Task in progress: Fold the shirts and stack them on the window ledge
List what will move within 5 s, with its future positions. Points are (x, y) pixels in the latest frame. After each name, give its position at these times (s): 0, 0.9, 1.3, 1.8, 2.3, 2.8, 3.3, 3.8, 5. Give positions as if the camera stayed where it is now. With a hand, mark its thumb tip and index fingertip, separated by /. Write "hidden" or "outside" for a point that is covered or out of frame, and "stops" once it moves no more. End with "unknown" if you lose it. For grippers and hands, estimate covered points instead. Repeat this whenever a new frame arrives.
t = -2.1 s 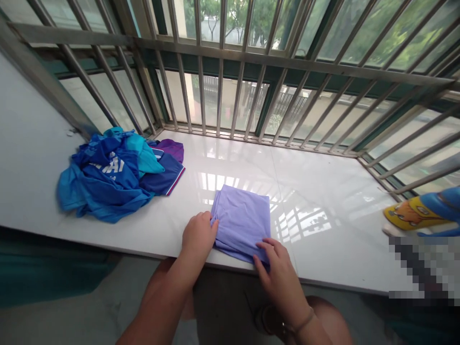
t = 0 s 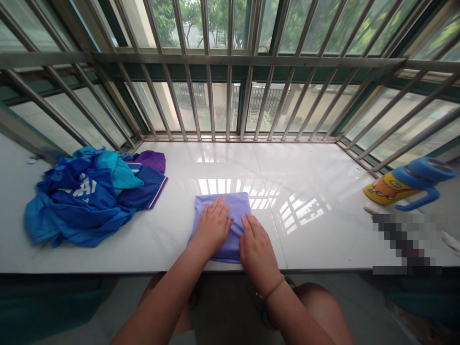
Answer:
lavender T-shirt: (221, 225) (222, 227) (234, 215) (300, 184) (303, 185) stops
left hand: (228, 218)/(230, 205) (204, 198)/(206, 191) (188, 212)/(188, 204) (191, 214)/(189, 207) (191, 213)/(188, 207) (191, 213)/(189, 207) (191, 213)/(189, 206) (173, 224)/(175, 216) unknown
right hand: (242, 235)/(238, 217) (236, 200)/(237, 191) (252, 191)/(254, 191) (321, 180)/(322, 182) (339, 183)/(341, 184) (339, 195)/(343, 187) (266, 250)/(271, 229) (270, 251)/(267, 234) unknown

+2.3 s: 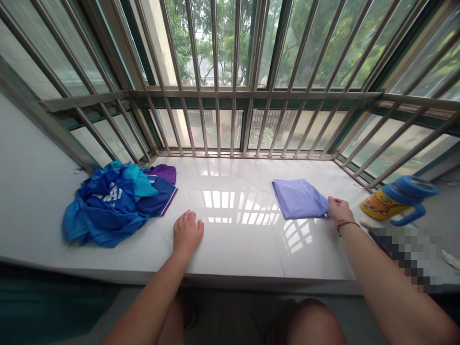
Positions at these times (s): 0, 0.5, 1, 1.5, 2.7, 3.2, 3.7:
blue Yantai Marathon T-shirt: (105, 206) (105, 206) (105, 206) (105, 206) hidden outside outside
left hand: (197, 221)/(195, 215) (197, 221)/(195, 215) (197, 221)/(196, 214) (181, 230)/(183, 222) unknown
right hand: (333, 197)/(336, 198) (333, 208)/(338, 201) (265, 259)/(270, 239) (268, 259)/(266, 243) unknown

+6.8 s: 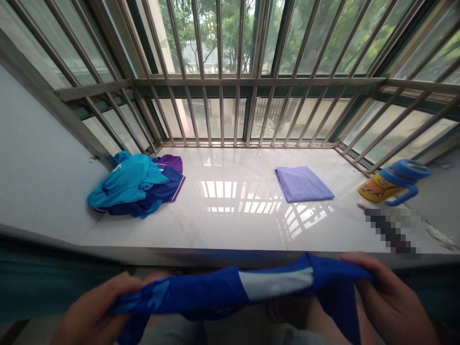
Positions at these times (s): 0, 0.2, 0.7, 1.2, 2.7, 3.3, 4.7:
blue Yantai Marathon T-shirt: (234, 290) (235, 243) (235, 221) (236, 222) (231, 219) stops
left hand: (132, 297)/(137, 287) (171, 206)/(171, 202) (230, 217)/(227, 203) (229, 219)/(227, 203) (271, 207)/(268, 193) (257, 194)/(262, 192) (258, 199)/(263, 199)
right hand: (346, 272)/(335, 258) (302, 194)/(297, 191) (270, 203)/(273, 202) (295, 189)/(295, 194) (299, 198)/(299, 199) (258, 224)/(257, 223) (269, 189)/(270, 191)

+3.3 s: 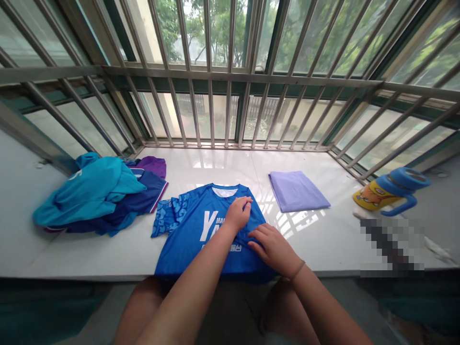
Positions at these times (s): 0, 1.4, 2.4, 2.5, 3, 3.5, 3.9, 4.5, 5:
right hand: (249, 240)/(248, 238) (262, 197)/(263, 199) (254, 191)/(252, 192) (256, 190)/(254, 192) (254, 192)/(250, 192) (253, 194)/(252, 193) (255, 190)/(256, 190) (276, 240)/(273, 232) (281, 235)/(280, 233)

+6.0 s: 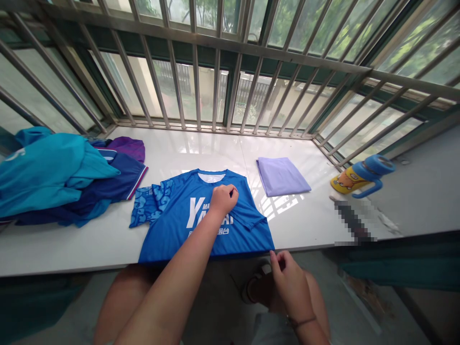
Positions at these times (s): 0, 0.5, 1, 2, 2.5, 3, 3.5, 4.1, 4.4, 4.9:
left hand: (234, 191)/(237, 194) (234, 191)/(237, 193) (234, 190)/(236, 193) (234, 191)/(237, 193) (176, 190)/(180, 188) (139, 204)/(137, 210) (143, 205)/(135, 201) (155, 217)/(163, 209) (163, 221)/(156, 204) (153, 226)/(162, 217)
right hand: (271, 251)/(276, 264) (247, 219)/(244, 211) (245, 191)/(246, 180) (238, 217)/(238, 205) (236, 218)/(237, 204) (237, 217)/(237, 204) (230, 223)/(224, 212) (160, 193)/(166, 199) (164, 195)/(170, 199) (187, 210)/(184, 196)

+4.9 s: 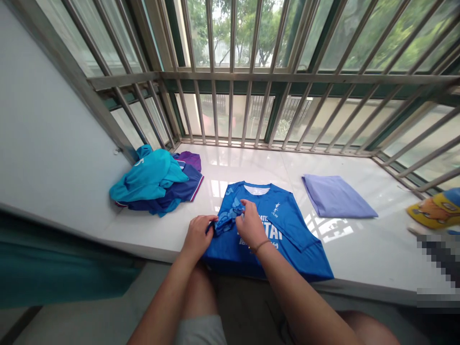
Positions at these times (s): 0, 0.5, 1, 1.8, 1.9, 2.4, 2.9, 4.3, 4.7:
left hand: (210, 227)/(218, 221) (209, 226)/(215, 222) (206, 226)/(214, 225) (211, 223)/(213, 227) (211, 223)/(213, 227) (211, 222)/(212, 226) (208, 214)/(210, 216) (228, 183)/(223, 183) (231, 185)/(225, 184)
right hand: (238, 217)/(236, 204) (232, 226)/(228, 227) (234, 209)/(236, 214) (225, 186)/(227, 187) (225, 184)/(227, 185) (231, 184)/(233, 184) (289, 188)/(289, 190) (288, 189)/(288, 186) (287, 192)/(287, 190)

